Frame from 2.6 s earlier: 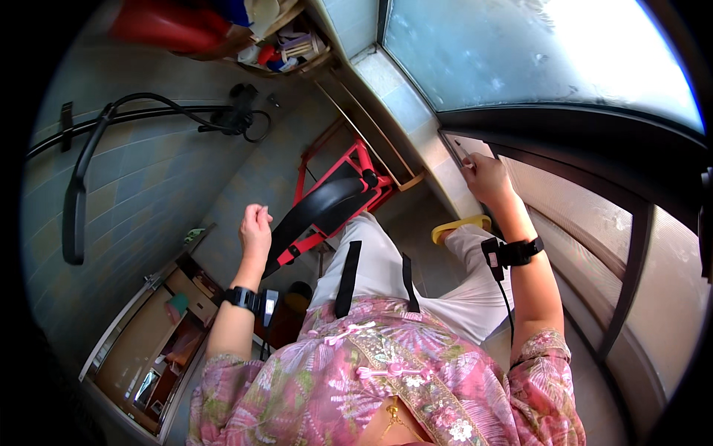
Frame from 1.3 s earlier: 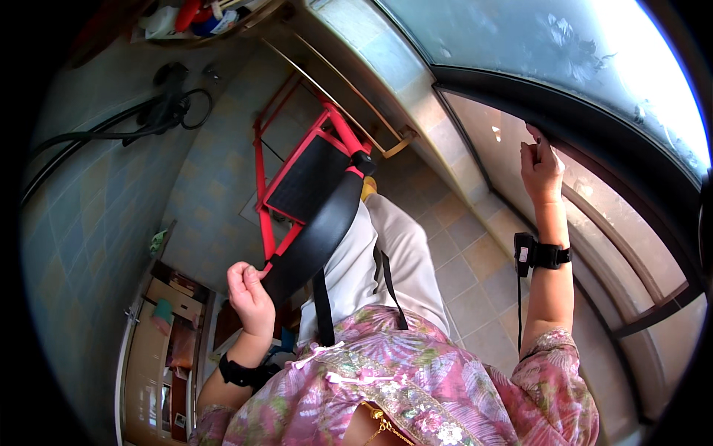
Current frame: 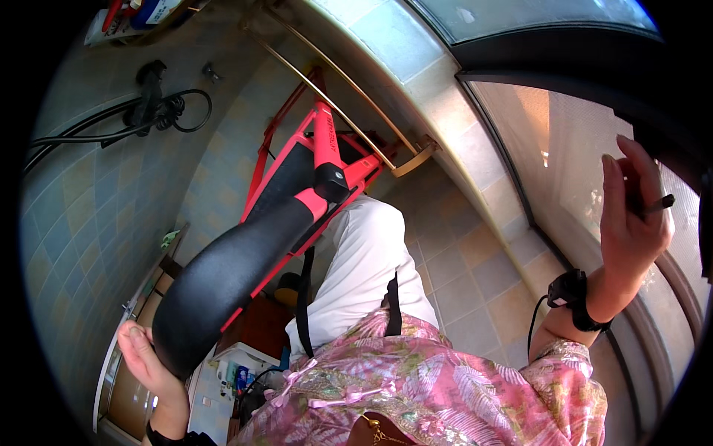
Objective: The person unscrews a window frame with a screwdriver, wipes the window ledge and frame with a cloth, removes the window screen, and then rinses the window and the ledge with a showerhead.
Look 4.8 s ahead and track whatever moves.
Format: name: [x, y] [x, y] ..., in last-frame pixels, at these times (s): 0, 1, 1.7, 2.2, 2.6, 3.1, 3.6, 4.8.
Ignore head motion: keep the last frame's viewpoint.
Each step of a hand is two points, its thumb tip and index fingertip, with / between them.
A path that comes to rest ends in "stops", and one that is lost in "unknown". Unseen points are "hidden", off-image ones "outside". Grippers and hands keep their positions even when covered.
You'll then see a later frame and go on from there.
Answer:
black and yellow screwdriver: [651, 206] [631, 218] [482, 151] [470, 155] [475, 152] [479, 157] [479, 157] [452, 182]
left hand: [131, 329]/[141, 327] [124, 333]/[134, 330] [116, 348]/[101, 333] [112, 334]/[106, 309] [116, 346]/[113, 319] unknown
right hand: [613, 162]/[620, 143] [622, 156]/[637, 140] [463, 157]/[476, 140] [465, 165]/[483, 139] [466, 160]/[483, 136] [465, 162]/[484, 135] [464, 160]/[481, 135] [434, 156]/[442, 135]

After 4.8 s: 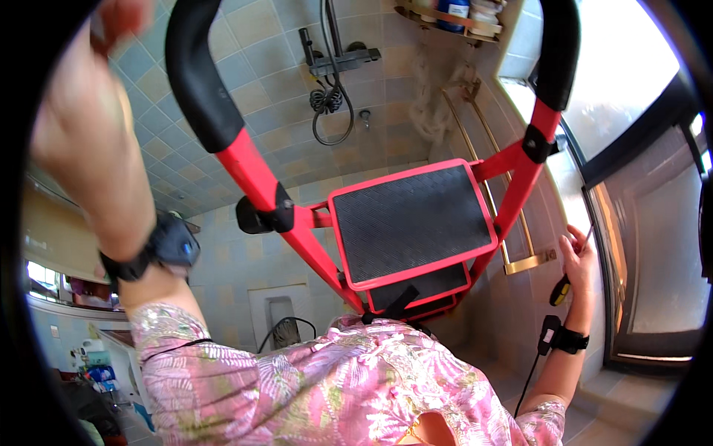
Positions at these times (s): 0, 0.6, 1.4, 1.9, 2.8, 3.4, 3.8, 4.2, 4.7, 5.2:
red step ladder: [410, 226] [418, 230] [336, 227] [245, 206] [248, 192] stops
black and yellow screwdriver: [567, 277] [524, 239] [476, 219] [319, 140] [302, 128] [403, 176] [485, 137] [536, 142] [574, 149] hidden
right hand: [563, 239]/[570, 225] [520, 189]/[528, 190] [484, 162]/[488, 158] [315, 99]/[325, 96] [280, 103]/[285, 100] [391, 150]/[396, 155] [475, 134]/[482, 141] [559, 154]/[569, 147] [568, 159]/[575, 142] [545, 107]/[546, 102]

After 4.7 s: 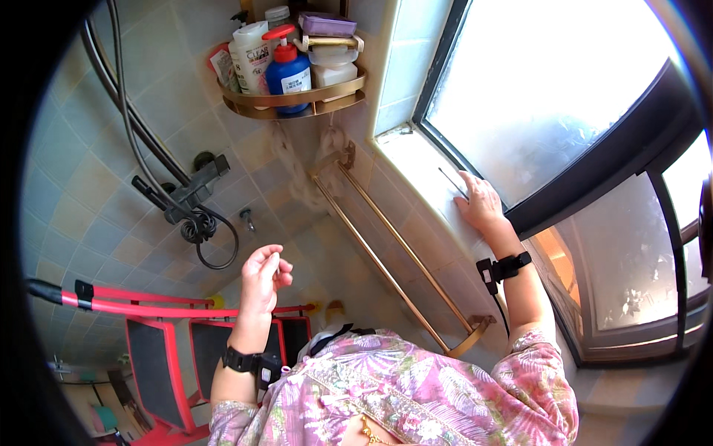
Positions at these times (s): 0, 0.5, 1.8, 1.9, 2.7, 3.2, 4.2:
small metal screws: hidden [308, 217] [308, 214] [307, 214] [288, 237] [276, 252] [246, 217]
left hand: [275, 254]/[278, 249] [307, 208]/[311, 203] [308, 206]/[312, 200] [308, 206]/[312, 200] [320, 194]/[336, 196] [269, 242]/[272, 235] [239, 206]/[242, 206]
right hand: [459, 199]/[463, 173] [412, 141]/[413, 132] [414, 137]/[416, 136] [414, 138]/[416, 136] [328, 207]/[330, 199] [360, 225]/[359, 216] [223, 385]/[182, 383]

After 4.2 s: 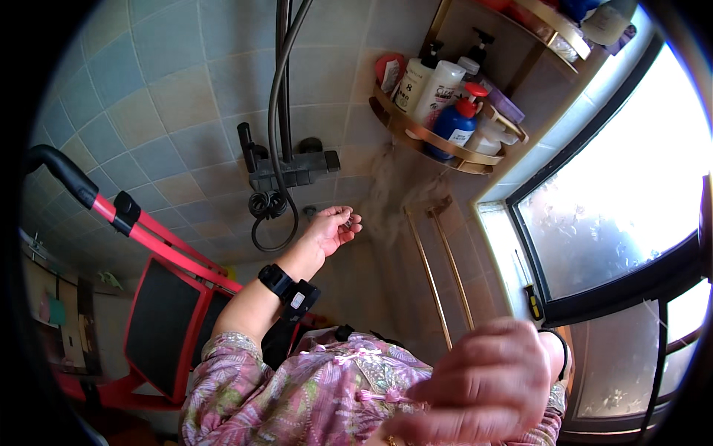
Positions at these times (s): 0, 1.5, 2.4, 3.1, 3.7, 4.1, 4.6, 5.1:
small metal screws: [350, 223] hidden hidden outside outside outside hidden hidden
left hand: [348, 209]/[350, 210] [275, 418]/[273, 414] outside outside outside outside outside outside
right hand: [432, 409]/[410, 412] [294, 327]/[286, 321] unknown

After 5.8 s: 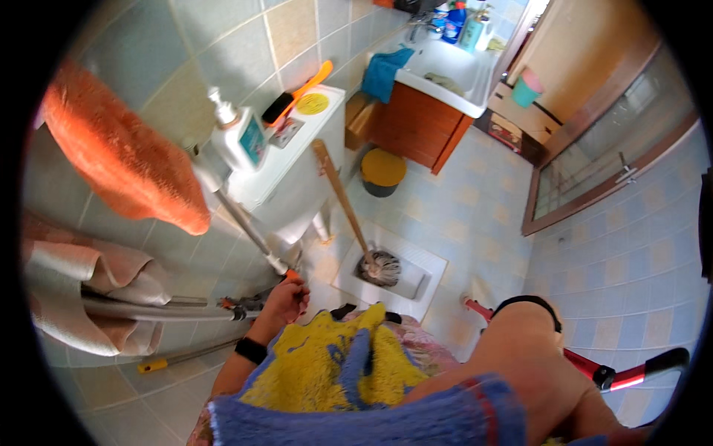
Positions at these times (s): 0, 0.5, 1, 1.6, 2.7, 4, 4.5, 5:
blue and yellow towel: [351, 385] [335, 352] [358, 354] [379, 275] [592, 250] [565, 145] [566, 124] [557, 105]
small metal screws: hidden hidden hidden hidden hidden [530, 91] [526, 74] [520, 58]
left hand: [299, 287]/[302, 281] [307, 276]/[307, 269] [316, 271]/[318, 268] [318, 265]/[319, 260] [441, 226]/[441, 220] [505, 103]/[506, 101] [501, 80]/[500, 80] [496, 57]/[497, 56]
right hand: outside outside [548, 422]/[407, 445] [568, 405]/[400, 387] [627, 254]/[619, 237] [581, 141]/[575, 137] [575, 118]/[568, 115] [565, 98]/[559, 97]

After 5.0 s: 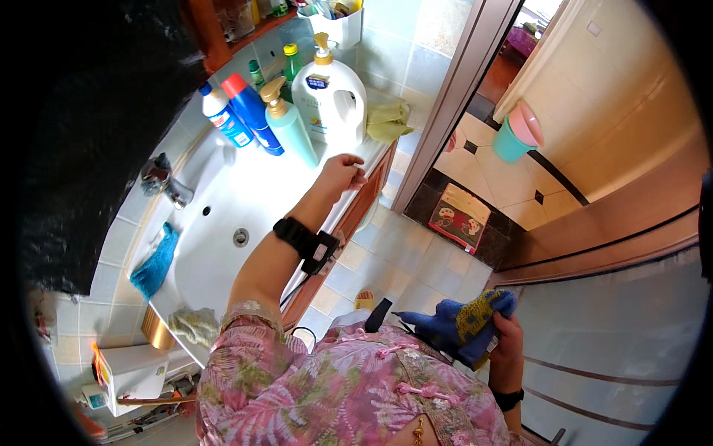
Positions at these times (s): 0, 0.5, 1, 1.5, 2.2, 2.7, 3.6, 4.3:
blue and yellow towel: [466, 323] [475, 250] [493, 193] [471, 168] [319, 264] [406, 217] [424, 194] [451, 181]
small metal screws: [342, 236] [381, 151] [407, 96] [403, 93] hidden hidden hidden hidden
left hand: [354, 170]/[363, 162] [385, 112]/[392, 105] [379, 120]/[382, 110] [440, 206]/[439, 180] [319, 305]/[319, 272] [450, 387]/[469, 370] [516, 302]/[512, 289] [547, 284]/[526, 287]
right hand: [496, 313]/[487, 298] [497, 241]/[487, 232] [503, 184]/[489, 178] [490, 136]/[470, 132] [388, 210]/[375, 202] unknown

